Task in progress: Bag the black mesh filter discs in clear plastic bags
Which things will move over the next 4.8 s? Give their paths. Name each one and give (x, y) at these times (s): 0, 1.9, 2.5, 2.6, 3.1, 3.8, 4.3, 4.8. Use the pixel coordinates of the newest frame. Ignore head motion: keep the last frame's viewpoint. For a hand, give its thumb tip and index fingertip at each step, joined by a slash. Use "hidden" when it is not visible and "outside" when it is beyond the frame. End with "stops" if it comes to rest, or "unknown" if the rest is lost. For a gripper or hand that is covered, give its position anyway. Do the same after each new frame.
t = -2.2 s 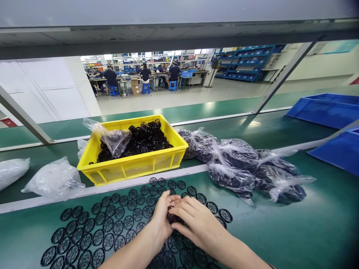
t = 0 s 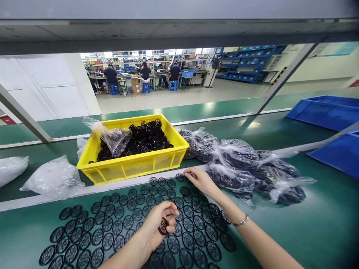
first handful of black mesh discs: (163, 226) (167, 214) hidden hidden hidden hidden hidden hidden
black mesh filter disc: hidden (167, 214) (186, 178) (193, 173) (191, 185) stops
left hand: (173, 203)/(174, 207) (166, 188)/(175, 192) (165, 177)/(172, 181) (158, 166)/(162, 168) (145, 150)/(143, 149) (149, 166)/(154, 160) (153, 158)/(155, 156) (153, 145)/(151, 145)
right hand: (186, 174)/(184, 175) (193, 190)/(187, 187) (188, 184)/(187, 178) (190, 178)/(190, 174) (195, 179)/(191, 183) stops

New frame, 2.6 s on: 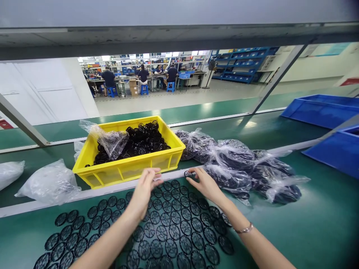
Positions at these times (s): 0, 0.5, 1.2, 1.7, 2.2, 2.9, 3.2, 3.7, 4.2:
second handful of black mesh discs: hidden hidden hidden hidden hidden (180, 256) outside outside outside
black mesh filter disc: (190, 174) (188, 186) (188, 186) (188, 186) (188, 186) hidden hidden hidden hidden
left hand: (153, 169)/(158, 170) (142, 152)/(141, 152) (146, 168)/(152, 162) (150, 160)/(152, 158) (150, 147)/(148, 147) (201, 239)/(192, 230) outside outside outside
right hand: (187, 179)/(187, 176) (192, 181)/(189, 185) (192, 181)/(189, 185) (191, 182)/(189, 185) (192, 181)/(188, 182) (214, 244)/(203, 226) outside outside outside

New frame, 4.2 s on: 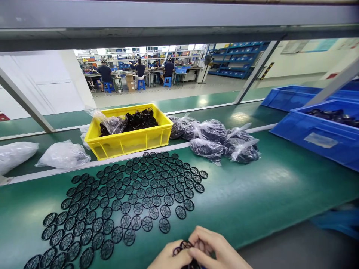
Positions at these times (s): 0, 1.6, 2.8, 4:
second handful of black mesh discs: (187, 256) (181, 258) (180, 238) (173, 243)
left hand: (197, 249)/(192, 260) (181, 229)/(188, 243) (178, 216)/(180, 221) (174, 215)/(177, 227)
right hand: (188, 246)/(193, 252) (195, 257)/(191, 257) (197, 226)/(197, 227) (208, 220)/(203, 224)

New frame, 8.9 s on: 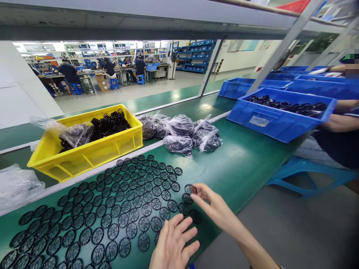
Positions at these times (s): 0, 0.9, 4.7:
black mesh filter disc: (190, 190) (184, 195) hidden
left hand: (166, 218)/(184, 214) outside/(176, 238) (96, 112)/(98, 114)
right hand: (192, 195)/(189, 192) (190, 199)/(184, 185) (157, 161)/(154, 162)

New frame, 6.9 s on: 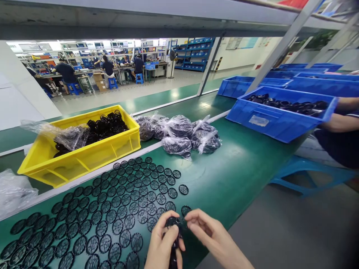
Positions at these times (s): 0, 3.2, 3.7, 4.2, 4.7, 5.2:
third handful of black mesh discs: (173, 238) outside (166, 250) (167, 237) (175, 243) (176, 244)
black mesh filter disc: hidden (204, 222) (199, 227) (198, 228) (198, 228) hidden
left hand: (178, 222)/(179, 216) (181, 231)/(199, 257) (163, 217)/(168, 220) (165, 214)/(170, 220) (166, 218)/(176, 221) (168, 220)/(179, 224)
right hand: (187, 220)/(185, 226) (210, 227)/(203, 221) (210, 240)/(200, 235) (174, 246)/(168, 228) (175, 243)/(168, 227) (179, 248)/(169, 224)

